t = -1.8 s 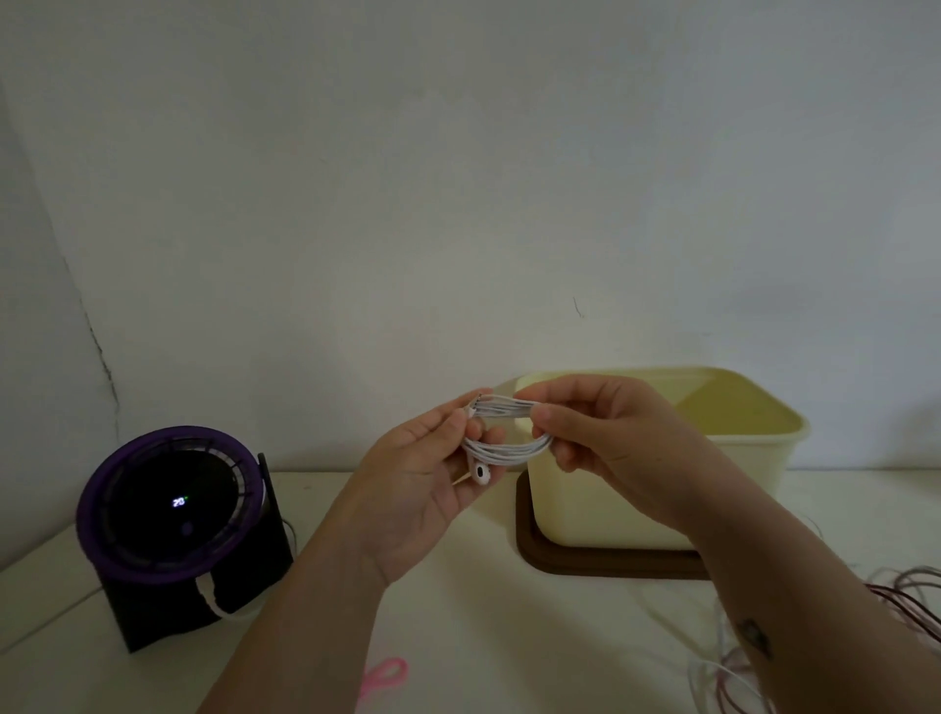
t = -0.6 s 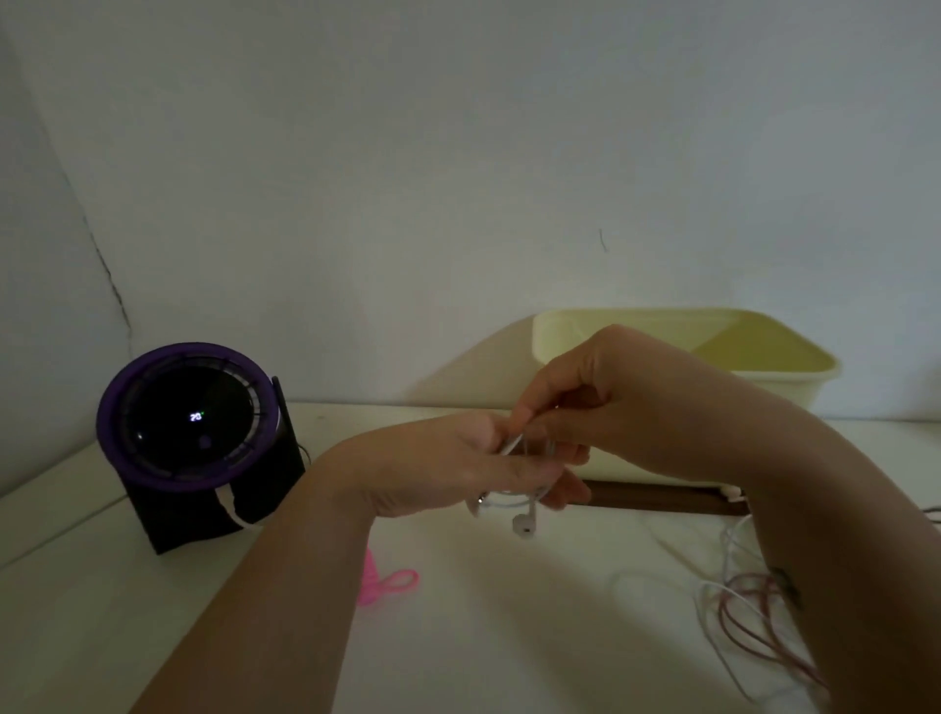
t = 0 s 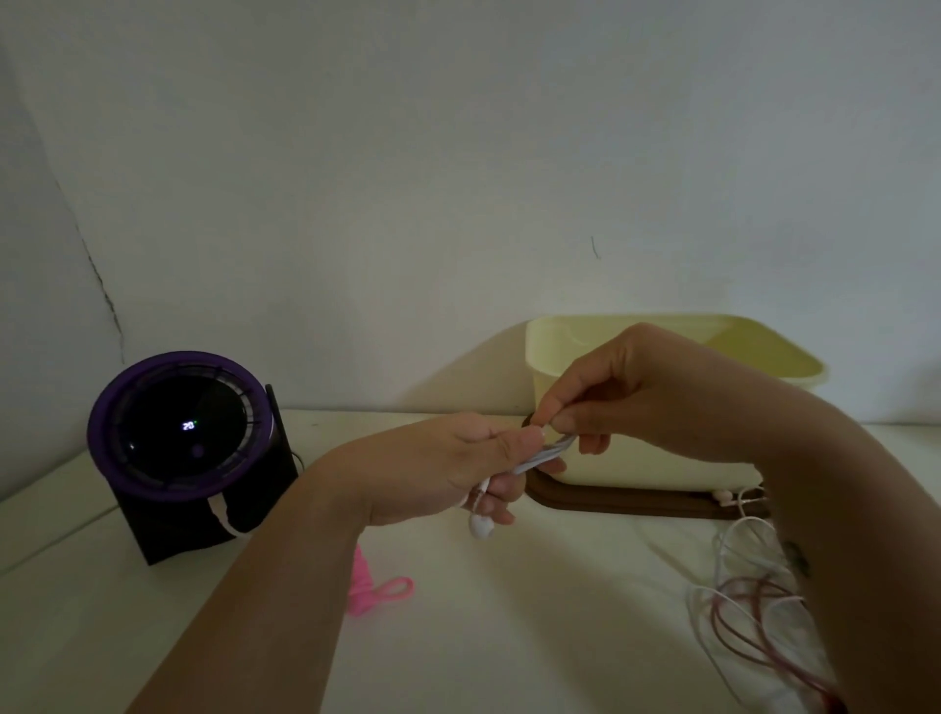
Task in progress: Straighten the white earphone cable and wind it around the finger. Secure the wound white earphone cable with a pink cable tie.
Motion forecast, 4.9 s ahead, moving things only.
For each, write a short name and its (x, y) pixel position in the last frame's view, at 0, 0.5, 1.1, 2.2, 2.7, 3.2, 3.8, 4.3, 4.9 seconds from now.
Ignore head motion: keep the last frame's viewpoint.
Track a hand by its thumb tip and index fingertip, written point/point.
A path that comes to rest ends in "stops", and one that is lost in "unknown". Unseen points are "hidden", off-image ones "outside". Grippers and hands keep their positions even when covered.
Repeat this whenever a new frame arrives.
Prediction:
white wired earphones: (518, 467) (518, 417) (375, 449) (343, 531) (347, 531) (342, 515) (336, 525) (346, 418) (574, 270)
pink cable tie: hidden hidden hidden (347, 590) (352, 596) (368, 579) (371, 592) (431, 469) (631, 306)
left hand: (546, 430)/(573, 480) (532, 400)/(536, 462) (366, 448)/(366, 511) (340, 525)/(309, 575) (347, 526)/(333, 574) (343, 515)/(338, 564) (337, 514)/(325, 565) (342, 414)/(361, 466) (566, 267)/(621, 308)
right hand: (545, 424)/(527, 432) (557, 391)/(533, 398) (384, 454)/(363, 453) (329, 591)/(370, 612) (334, 602)/(349, 612) (342, 588)/(371, 585) (350, 603)/(364, 598) (434, 464)/(422, 452) (621, 303)/(623, 290)

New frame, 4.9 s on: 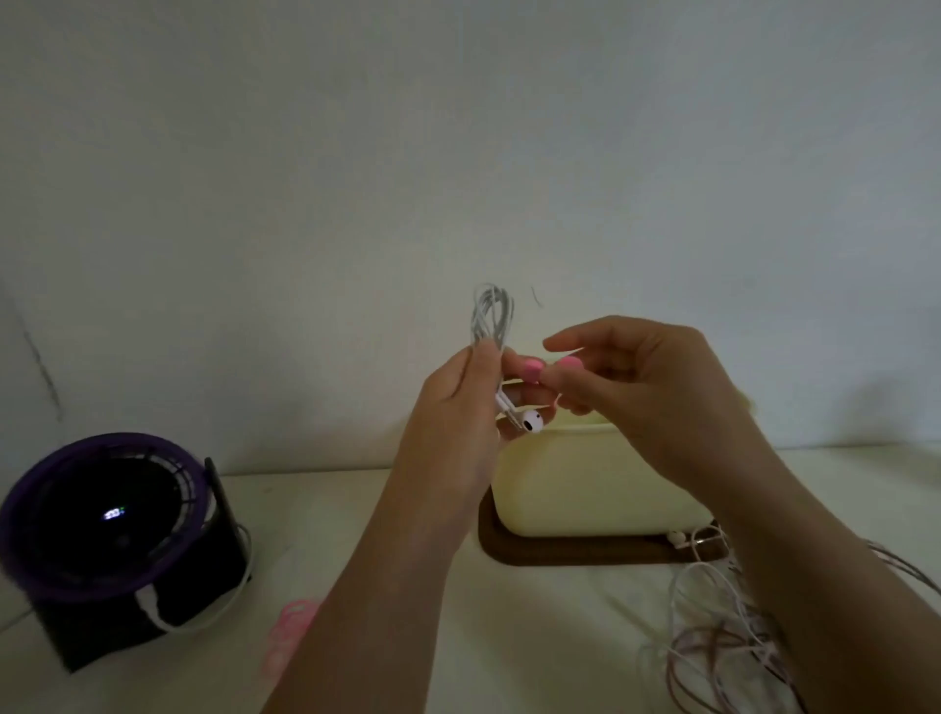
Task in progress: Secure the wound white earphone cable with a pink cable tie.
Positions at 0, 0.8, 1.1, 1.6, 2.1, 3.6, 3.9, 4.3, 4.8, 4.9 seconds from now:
white wired earphones: (493, 336) (533, 440) (548, 478) (532, 481) (566, 472) (538, 397) (535, 378) (517, 386) (587, 466) (581, 457)
pink cable tie: (548, 368) (527, 485) (533, 487) (530, 491) (545, 484) (518, 422) (529, 404) (513, 399) (558, 437) (553, 430)
left hand: (486, 333)/(539, 371) (534, 453)/(555, 515) (528, 454)/(517, 502) (548, 485)/(540, 504) (545, 465)/(539, 499) (507, 386)/(516, 414) (506, 379)/(518, 401) (500, 382)/(499, 408) (569, 428)/(561, 471) (567, 430)/(559, 462)
right hand: (538, 367)/(540, 353) (498, 431)/(492, 426) (511, 435)/(502, 433) (518, 444)/(508, 435) (527, 434)/(518, 428) (512, 451)/(503, 446) (542, 432)/(540, 434) (527, 432)/(532, 438) (565, 432)/(566, 435) (556, 424)/(552, 424)

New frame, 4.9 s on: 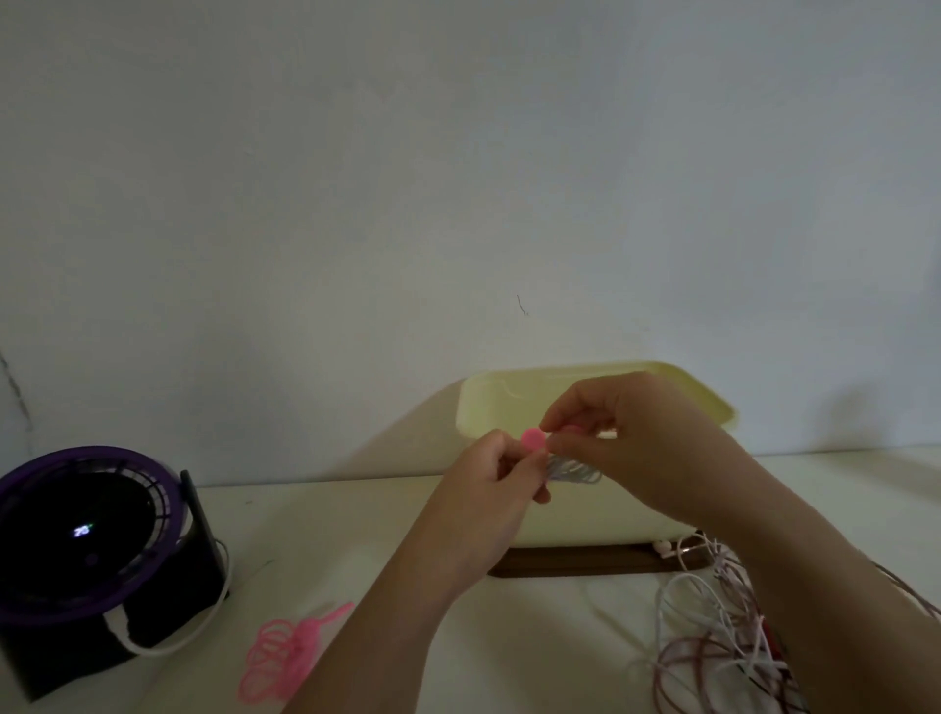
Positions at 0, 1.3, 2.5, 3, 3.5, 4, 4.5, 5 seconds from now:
white wired earphones: (565, 468) (495, 405) (511, 401) (490, 400) (503, 407) (502, 405) (584, 350) hidden
pink cable tie: (537, 440) (499, 402) (533, 398) (521, 389) (517, 392) (520, 419) (581, 359) hidden
left hand: (551, 440)/(542, 473) (492, 388)/(516, 391) (525, 408)/(548, 387) (497, 373)/(519, 380) (504, 400)/(520, 374) (498, 399)/(504, 389) (512, 433)/(522, 405) (532, 464)/(535, 416)
right hand: (540, 435)/(536, 434) (517, 394)/(524, 370) (523, 400)/(524, 403) (516, 394)/(521, 392) (520, 389)/(511, 382) (514, 427)/(517, 398) (613, 347)/(607, 340) (610, 405)/(587, 399)

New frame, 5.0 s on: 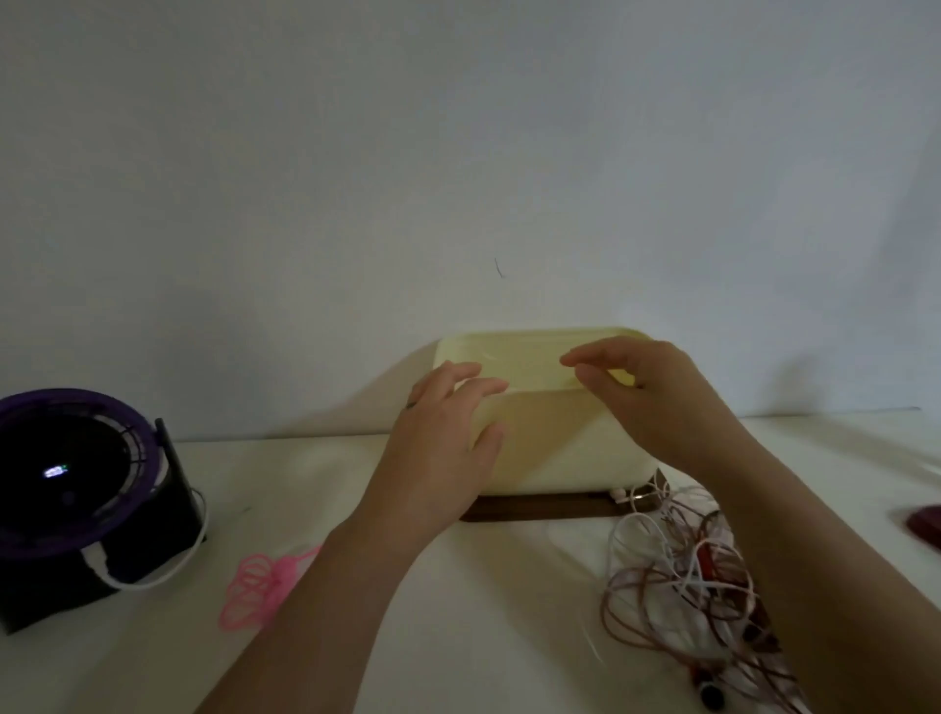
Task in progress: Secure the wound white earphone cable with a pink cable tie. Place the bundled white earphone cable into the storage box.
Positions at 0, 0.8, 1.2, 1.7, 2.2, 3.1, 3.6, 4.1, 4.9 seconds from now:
pinkish-white wired earphones: hidden (654, 459) (713, 199) (736, 95) (640, 126) (546, 152) (623, 163) (644, 229) (688, 201)
tangled pile of red and white earphones: (713, 596) (713, 596) (713, 596) (713, 596) (713, 596) (694, 597) (733, 554) (734, 579) (745, 572)
left hand: (502, 414)/(507, 370) (637, 487)/(652, 469) (615, 201)/(637, 139) (517, 109)/(611, 15) (463, 33)/(518, 130) (530, 0)/(597, 26) outside (588, 68)/(660, 102) (641, 84)/(716, 119)
right hand: (576, 360)/(556, 354) (677, 499)/(647, 482) (733, 286)/(737, 240) (811, 172)/(855, 90) (719, 358)/(768, 197) (578, 465)/(585, 480) (760, 217)/(741, 243) (759, 390)/(807, 399) (756, 296)/(718, 311)

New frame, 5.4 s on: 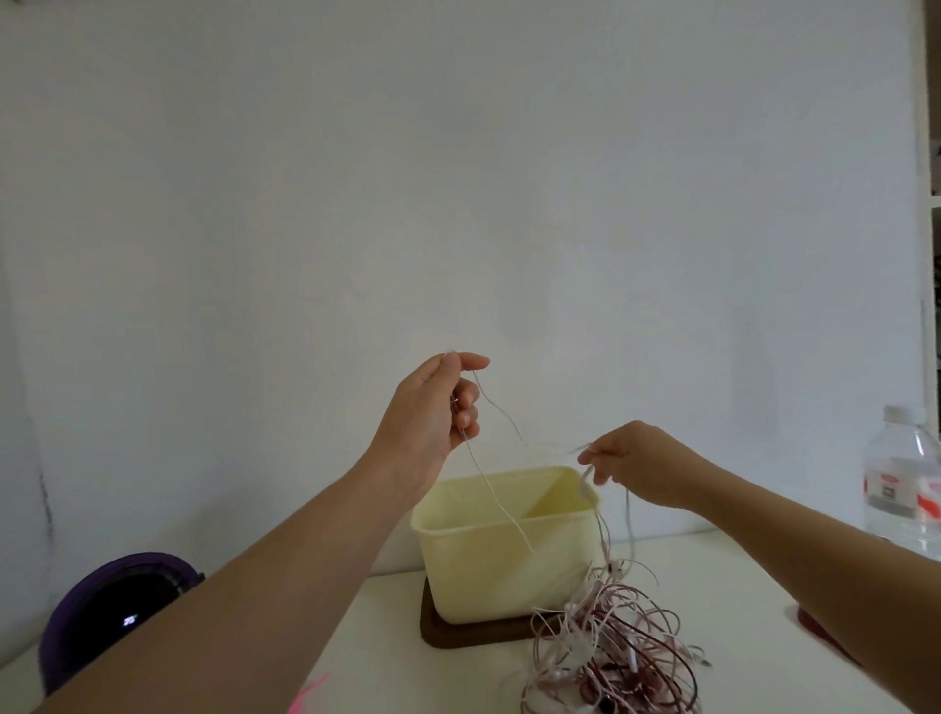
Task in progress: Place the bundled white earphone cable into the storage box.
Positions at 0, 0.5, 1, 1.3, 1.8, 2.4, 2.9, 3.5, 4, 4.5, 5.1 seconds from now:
pinkish-white wired earphones: (507, 417) (533, 530) (493, 412) (489, 416) (471, 400) (485, 390) (429, 473) (316, 492) (405, 383) (326, 429) (345, 486)
left hand: (457, 356)/(491, 363) (523, 420)/(555, 444) (371, 347)/(404, 343) (358, 356)/(375, 336) (379, 372)/(377, 345) (523, 399)/(528, 391) (349, 394)/(375, 397) (334, 372)/(362, 406) (309, 414)/(306, 451) (239, 402)/(246, 421) (342, 445)/(349, 468)
right hand: (596, 455)/(578, 468) (610, 503)/(605, 517) (619, 464)/(612, 456) (626, 479)/(618, 499) (555, 326)/(538, 371) (437, 284)/(446, 320) (478, 381)/(503, 411) (377, 424)/(366, 371) (423, 381)/(410, 402) (441, 462)/(438, 486) (395, 424)/(381, 432)

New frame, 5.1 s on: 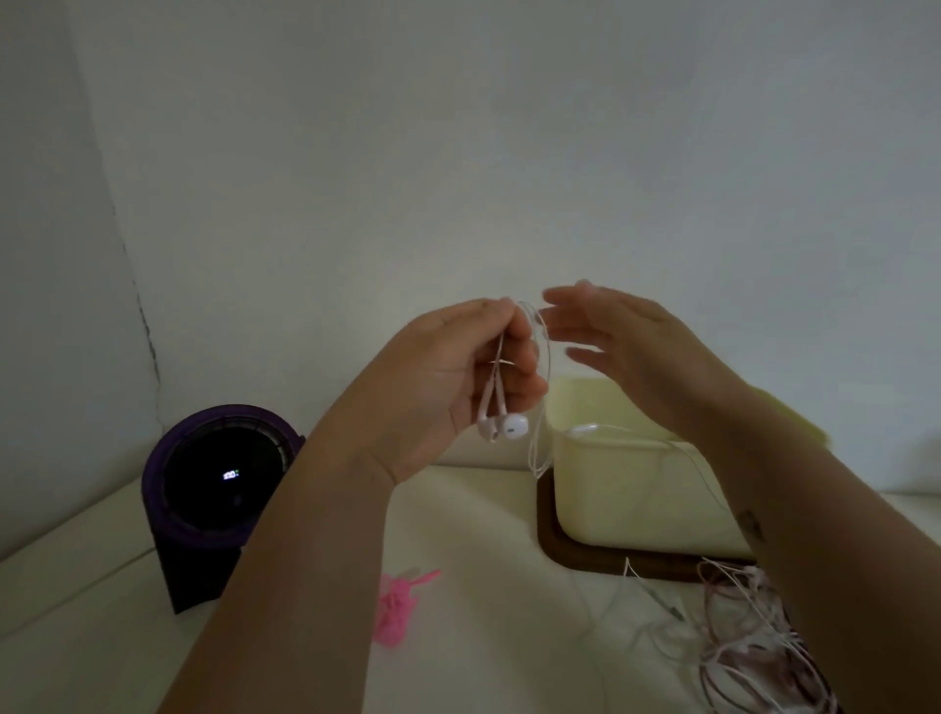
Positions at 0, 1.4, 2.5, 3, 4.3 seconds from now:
pinkish-white wired earphones: (518, 361) (503, 411) (504, 394) (556, 436) (507, 370)
left hand: (513, 299)/(531, 333) (497, 368)/(529, 357) (478, 343)/(520, 331) (558, 385)/(609, 417) (484, 328)/(537, 310)
right hand: (573, 284)/(539, 298) (516, 434)/(520, 463) (519, 433)/(519, 475) (582, 346)/(576, 385) (527, 435)/(528, 472)

